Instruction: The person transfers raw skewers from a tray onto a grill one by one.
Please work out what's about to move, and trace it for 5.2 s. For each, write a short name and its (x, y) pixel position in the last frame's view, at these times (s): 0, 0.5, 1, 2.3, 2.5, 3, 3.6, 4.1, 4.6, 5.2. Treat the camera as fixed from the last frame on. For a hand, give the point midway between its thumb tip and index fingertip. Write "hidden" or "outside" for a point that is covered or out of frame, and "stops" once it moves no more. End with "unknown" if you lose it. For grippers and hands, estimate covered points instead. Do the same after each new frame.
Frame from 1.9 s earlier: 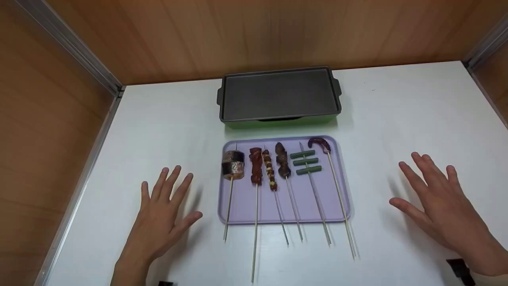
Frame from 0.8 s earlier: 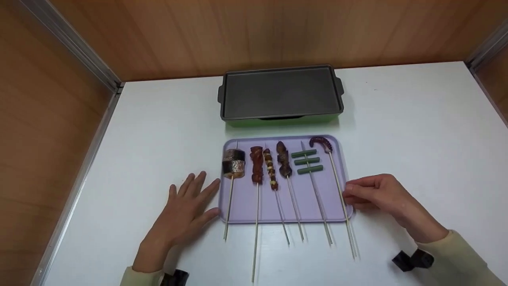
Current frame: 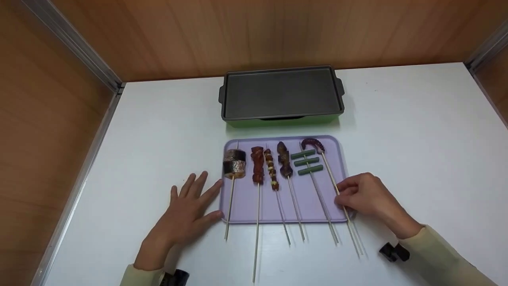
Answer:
purple octopus tentacle skewer: (324, 156) (325, 157) (327, 149) (333, 98) (332, 95) (332, 88) (331, 83) stops
right hand: (334, 196) (335, 193) (339, 189) (332, 131) (331, 128) (329, 123) (329, 118) (340, 129) (344, 171) (323, 202)

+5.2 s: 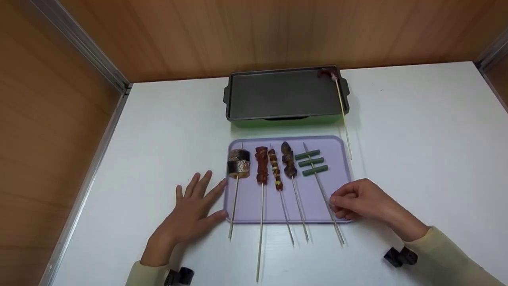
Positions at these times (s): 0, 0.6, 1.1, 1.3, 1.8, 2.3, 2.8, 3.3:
green bean skewer: (312, 165) (311, 165) (312, 163) (314, 162) (310, 154) (310, 123) (316, 101) (317, 95)
right hand: (327, 203) (324, 209) (324, 202) (325, 202) (322, 199) (319, 167) (317, 131) (318, 124)

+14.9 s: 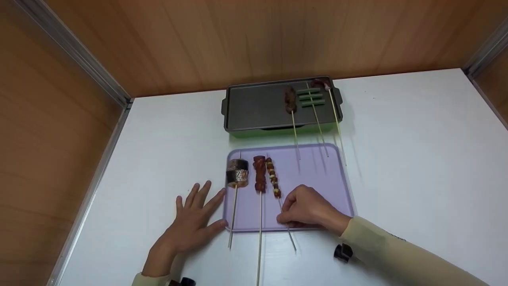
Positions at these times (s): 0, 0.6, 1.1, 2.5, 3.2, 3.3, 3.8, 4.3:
yellow and brown striped skewer: (275, 187) (278, 183) (279, 181) (274, 144) (280, 120) (280, 119) (280, 116) (280, 114)
right hand: (277, 220) (283, 213) (285, 211) (278, 174) (278, 145) (278, 143) (276, 136) (276, 131)

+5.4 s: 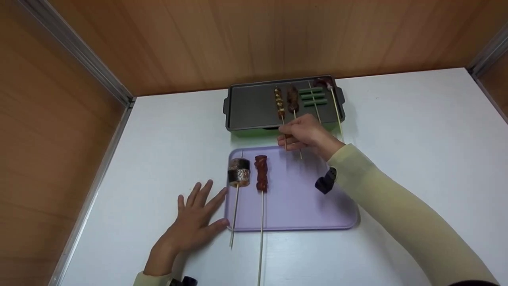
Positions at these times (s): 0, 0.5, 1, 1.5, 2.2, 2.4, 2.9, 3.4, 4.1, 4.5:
right hand: (276, 130) (276, 132) (278, 133) (282, 158) (273, 204) (270, 206) (259, 212) (253, 219) (266, 214) (272, 209)

